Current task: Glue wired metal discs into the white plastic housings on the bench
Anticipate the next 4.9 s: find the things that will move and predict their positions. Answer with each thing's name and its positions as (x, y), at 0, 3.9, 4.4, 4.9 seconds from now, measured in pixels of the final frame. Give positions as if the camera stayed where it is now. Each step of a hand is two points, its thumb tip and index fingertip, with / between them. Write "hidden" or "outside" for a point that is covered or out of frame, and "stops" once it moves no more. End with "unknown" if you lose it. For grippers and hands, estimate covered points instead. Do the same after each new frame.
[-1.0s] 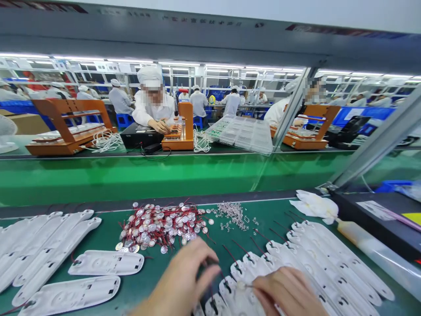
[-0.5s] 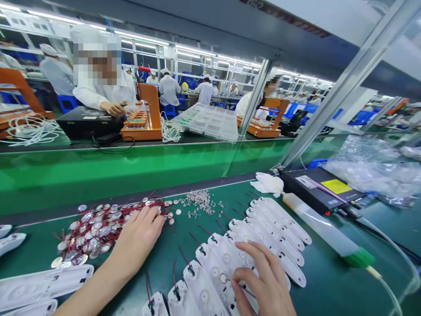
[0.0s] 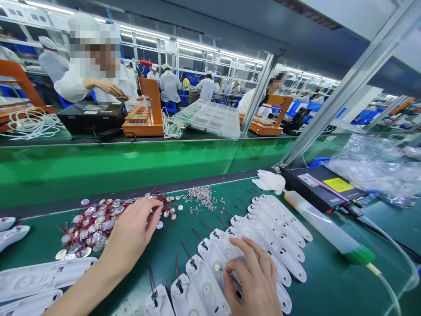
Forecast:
left hand: (158, 209)/(160, 208) (134, 218)/(140, 222) (129, 223)/(137, 231) (130, 219)/(136, 222)

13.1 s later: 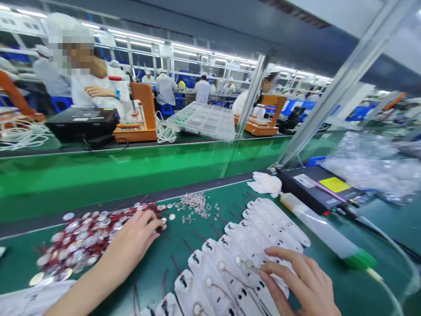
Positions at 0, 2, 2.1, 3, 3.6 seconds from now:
metal disc with red wires: (249, 264) (245, 242) stops
metal disc with red wires: hidden (232, 273) (237, 275) (259, 237) (259, 237)
left hand: (157, 227)/(163, 229) (222, 274)/(232, 281) (222, 270)/(233, 270) (219, 224)/(204, 227) (220, 227)/(212, 229)
right hand: (270, 267)/(270, 265) (246, 270)/(240, 276) (255, 265)/(249, 273) (279, 240)/(269, 245) (283, 245)/(267, 242)

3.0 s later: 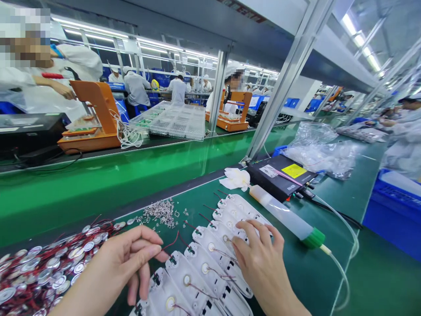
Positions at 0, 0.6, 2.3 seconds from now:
metal disc with red wires: (157, 248) (151, 248) (231, 244)
left hand: (171, 240)/(161, 243) (168, 245)/(168, 244) (141, 265)/(143, 262)
right hand: (243, 238)/(235, 244) (246, 242)/(234, 242) (242, 247)/(238, 252)

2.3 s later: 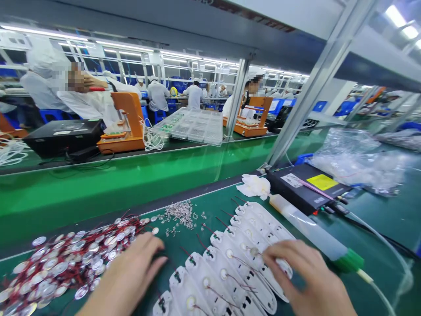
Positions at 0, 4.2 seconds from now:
metal disc with red wires: (254, 253) (249, 233)
right hand: (267, 257)/(262, 262) (259, 220)/(252, 225)

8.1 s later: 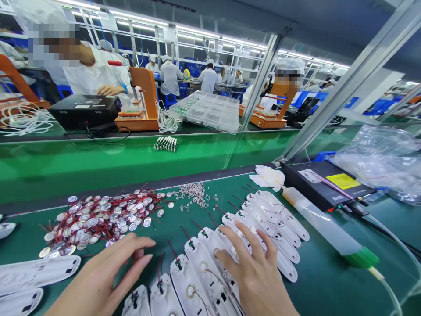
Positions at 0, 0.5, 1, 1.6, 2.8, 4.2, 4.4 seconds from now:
left hand: (150, 262)/(153, 244) (142, 263)/(146, 245) (134, 264)/(139, 248) (127, 266)/(136, 251) (178, 205)/(181, 210) unknown
right hand: (236, 254)/(220, 255) (209, 277)/(208, 270) (201, 279)/(200, 287) (169, 313)/outside (227, 236)/(213, 237) unknown

